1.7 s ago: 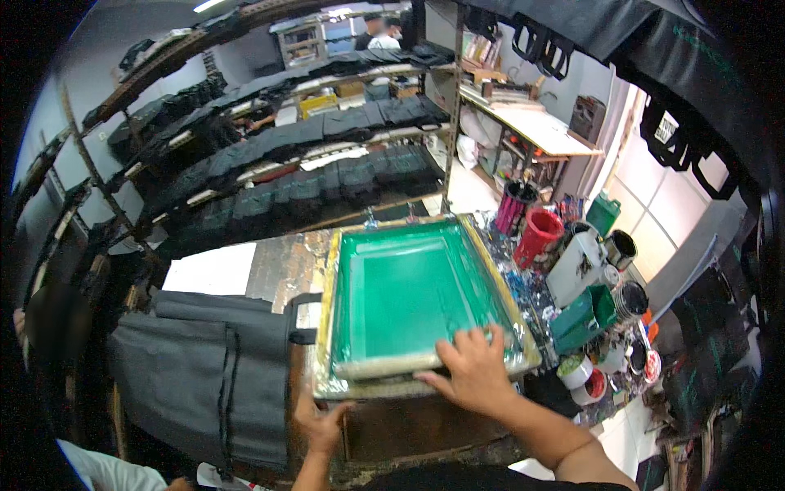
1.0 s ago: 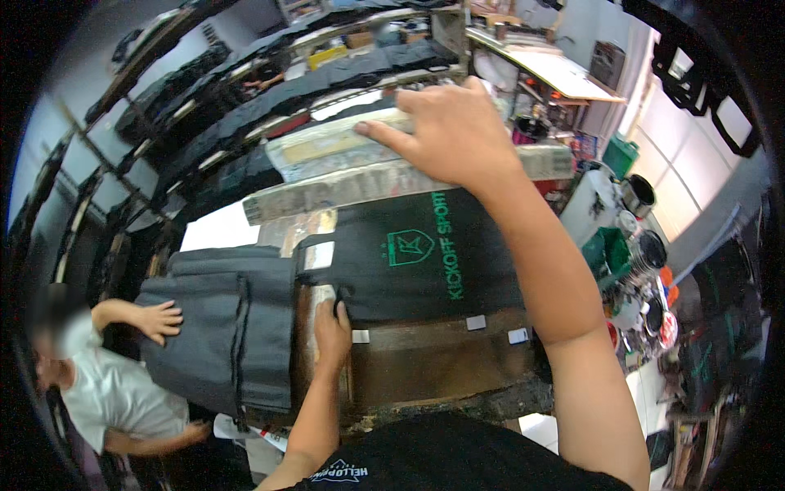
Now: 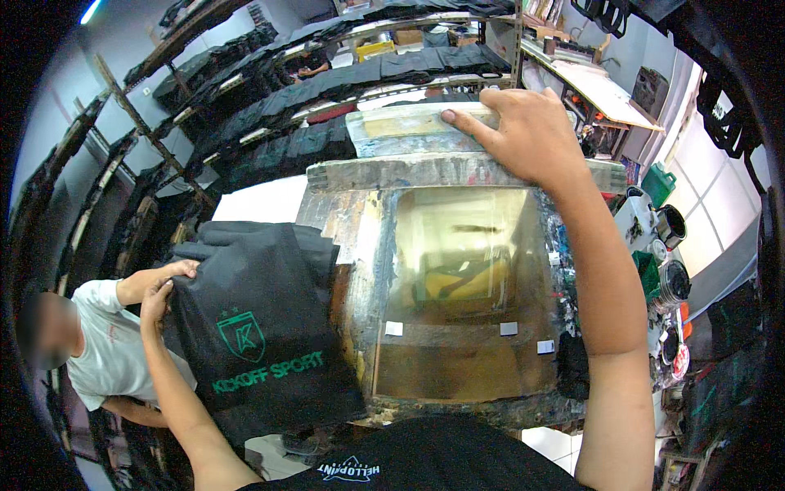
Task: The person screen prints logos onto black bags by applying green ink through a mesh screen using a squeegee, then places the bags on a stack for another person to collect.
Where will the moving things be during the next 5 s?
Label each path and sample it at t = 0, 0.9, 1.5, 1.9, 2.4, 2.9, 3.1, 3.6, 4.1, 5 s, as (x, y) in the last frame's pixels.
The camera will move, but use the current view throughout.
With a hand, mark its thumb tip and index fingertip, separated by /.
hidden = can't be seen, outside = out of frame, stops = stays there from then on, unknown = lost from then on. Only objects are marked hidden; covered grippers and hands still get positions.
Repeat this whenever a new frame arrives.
wooden screen printing frame with green mesh: (454, 172) (473, 174) (482, 179) (474, 192) (459, 209) (464, 200) (459, 191) (460, 195) (445, 194) (459, 169)
wooden squeegee: (442, 126) (447, 136) (459, 140) (461, 152) (432, 183) (439, 156) (443, 144) (440, 153) (438, 142) (440, 124)
black tote bag: (258, 334) outside hidden hidden hidden hidden hidden hidden hidden hidden
black tote bag: (226, 311) (226, 311) (226, 311) (226, 311) (226, 311) (226, 311) (226, 311) (226, 311) (226, 311) (281, 294)
left hand: (170, 282)/(176, 277) outside outside outside outside outside/(562, 489) (448, 449)/(436, 437) (359, 446)/(360, 457) (317, 386)/(311, 390) (349, 275)/(356, 257)
right hand: (450, 120)/(485, 110) (432, 135)/(473, 125) (441, 138)/(476, 123) (454, 140)/(496, 137) (452, 162)/(495, 148) (472, 151)/(518, 142) (458, 141)/(503, 140) (454, 157)/(492, 137) (471, 145)/(509, 134) (451, 106)/(505, 128)

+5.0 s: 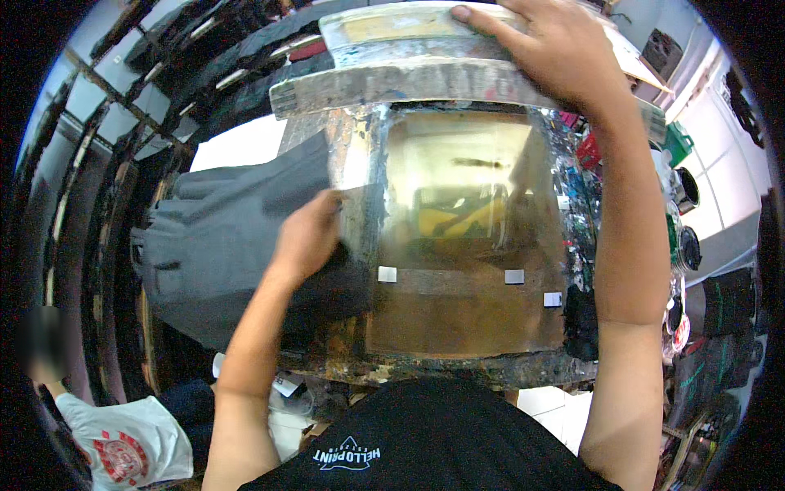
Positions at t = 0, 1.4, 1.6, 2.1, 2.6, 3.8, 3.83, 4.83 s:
wooden screen printing frame with green mesh: (466, 86) (471, 103) (453, 140) (454, 174) (464, 196) (463, 188) (464, 187) (459, 194)
wooden squeegee: (442, 33) (440, 45) (450, 140) (460, 234) (457, 152) (466, 225) (468, 236) (431, 99)
black tote bag: (258, 245) (464, 198) stops
left hand: (334, 217)/(340, 196) (429, 211)/(384, 171) (359, 214)/(308, 163) (405, 297)/(359, 255) (403, 312)/(358, 264) (399, 303)/(359, 258) (399, 304)/(360, 259) (392, 306)/(349, 257)
right hand: (457, 9)/(522, 44) (461, 33)/(510, 34) (475, 151)/(518, 131) (493, 260)/(497, 222) (486, 167)/(479, 135) (503, 247)/(505, 209) (504, 253)/(507, 217) (460, 107)/(448, 79)

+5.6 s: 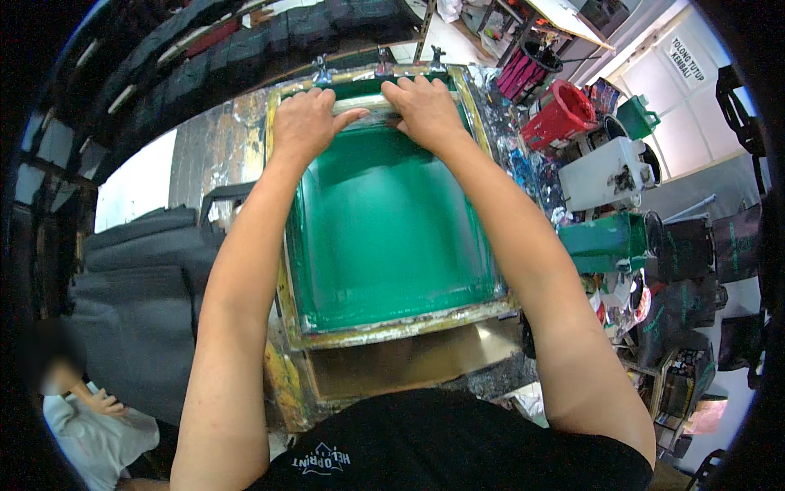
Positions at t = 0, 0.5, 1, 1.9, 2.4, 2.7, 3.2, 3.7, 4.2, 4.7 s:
wooden screen printing frame with green mesh: (390, 211) (390, 211) (390, 211) (390, 157) (386, 91) (380, 84) (368, 73) (358, 59) (346, 51) (364, 59)
wooden squeegee: (365, 110) (393, 278) (398, 305) (331, 126) (331, 0) (320, 3) (314, 0) outside outside outside
black tote bag: hidden hidden hidden (406, 303) (391, 222) (257, 296) (158, 311) (144, 460) stops
black tote bag: (137, 331) (137, 331) (137, 331) (137, 331) (137, 331) (137, 331) (148, 321) (157, 312) (142, 315) (138, 318)
left hand: (362, 114)/(322, 110) (392, 290)/(346, 286) (338, 337)/(288, 307) (230, 272)/(199, 253) (264, 258)/(248, 231) (108, 300)/(104, 274) (87, 391)/(76, 385) (239, 329)/(207, 320) (199, 328)/(197, 325) (206, 310)/(192, 305)
right hand: (396, 118)/(391, 93) (431, 268)/(421, 254) (427, 317)/(426, 293) (353, 103)/(491, 88) outside/(483, 4) outside/(497, 18) outside outside outside outside

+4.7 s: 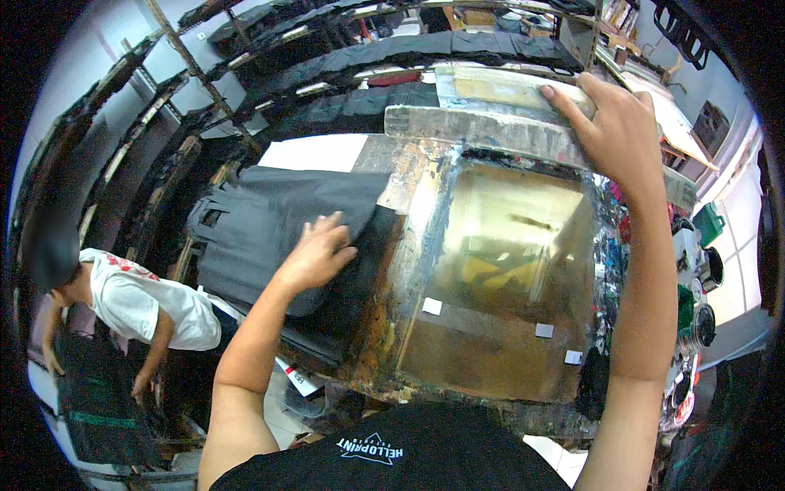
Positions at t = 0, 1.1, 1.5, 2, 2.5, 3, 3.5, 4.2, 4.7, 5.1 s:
wooden screen printing frame with green mesh: (534, 137) (542, 143) (544, 135) (512, 235) (510, 247) (509, 250) (516, 240) stops
wooden squeegee: (527, 93) (517, 97) (504, 98) (509, 256) (502, 262) (506, 166) (508, 165) (509, 237) (501, 294) (499, 309)
black tote bag: (288, 233) (511, 250) stops
left hand: (356, 255)/(345, 248) (538, 314)/(544, 288) (526, 290)/(516, 252) (444, 316)/(413, 272) (439, 337)/(406, 283) (433, 340)/(402, 288) (514, 193)/(490, 145) (504, 245)/(479, 231) (484, 317)/(466, 275) (429, 328)/(410, 286)
right hand: (549, 93)/(590, 104) (537, 65)/(579, 103) (544, 73)/(587, 102) (540, 284)/(552, 250) (533, 284)/(537, 252) (527, 181)/(526, 153) (533, 179)/(531, 156) (533, 254)/(534, 233) (524, 312)/(529, 291) (501, 324)/(524, 305)

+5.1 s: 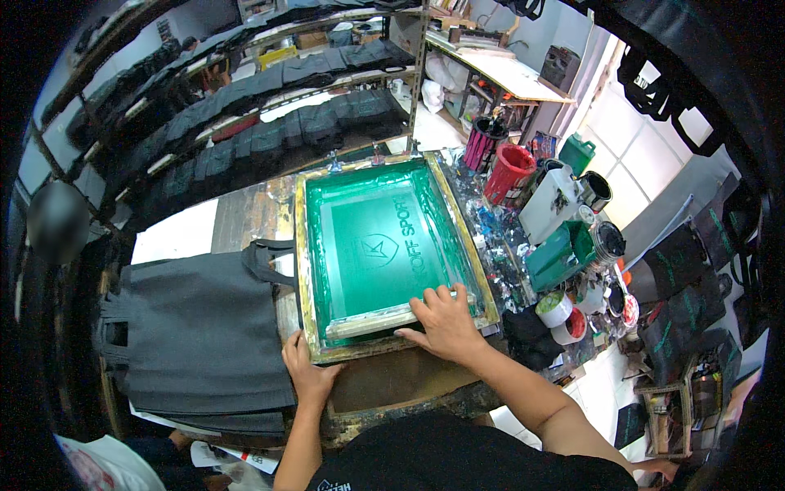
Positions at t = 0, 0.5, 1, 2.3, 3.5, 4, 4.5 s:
wooden screen printing frame with green mesh: (386, 248) (380, 209) (370, 148) (366, 140) (385, 145) (377, 157) (380, 245)
wooden squeegee: (395, 319) (370, 201) (339, 115) (351, 105) (348, 104) (349, 126) (383, 262)
black tote bag: (387, 261) (387, 261) (390, 244) (107, 414) hidden hidden hidden
black tote bag: (202, 334) (202, 334) (202, 334) (201, 330) (386, 257) (388, 259) hidden
left hand: (342, 362)/(306, 332) (298, 279)/(239, 256) (315, 297)/(304, 274) (251, 385)/(228, 361) (441, 305)/(442, 281) (369, 273)/(338, 245) (345, 354)/(299, 317)
right hand: (404, 332)/(418, 306) (374, 216)/(413, 187) (355, 111)/(401, 102) (372, 106)/(420, 100) (349, 87)/(415, 113) (366, 130)/(404, 108) (421, 279)/(420, 244)

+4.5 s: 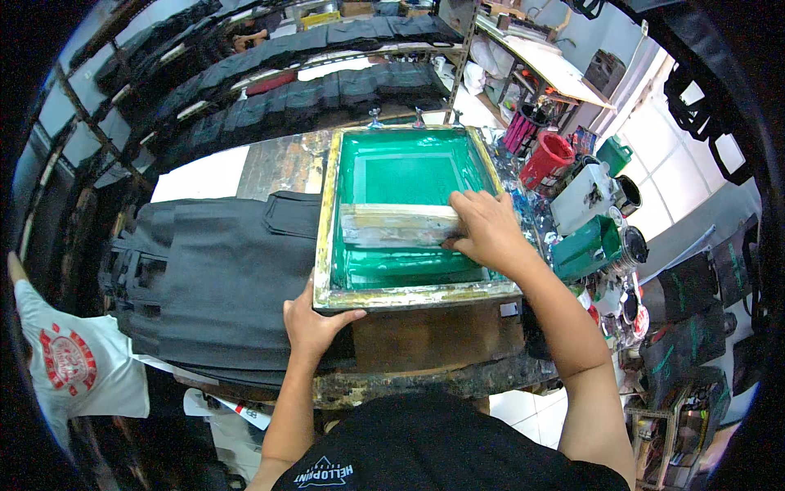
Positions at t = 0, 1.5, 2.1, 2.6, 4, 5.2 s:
wooden screen printing frame with green mesh: (415, 206) (413, 216) (413, 216) (413, 216) (422, 121) (420, 122)
wooden squeegee: (415, 225) (396, 136) (408, 229) (414, 276) (405, 85) hidden
black tote bag: hidden hidden hidden hidden (417, 216) (126, 302)
left hand: (361, 314)/(319, 270) (395, 143)/(369, 133) (406, 237)/(375, 231) (407, 300)/(379, 264) (325, 245)/(319, 223) (301, 358)/(301, 323)
right hand: (450, 248)/(455, 212) (419, 149)/(415, 130) (442, 237)/(436, 215) (443, 285)/(445, 264) (426, 62)/(473, 95) (426, 80)/(480, 98)

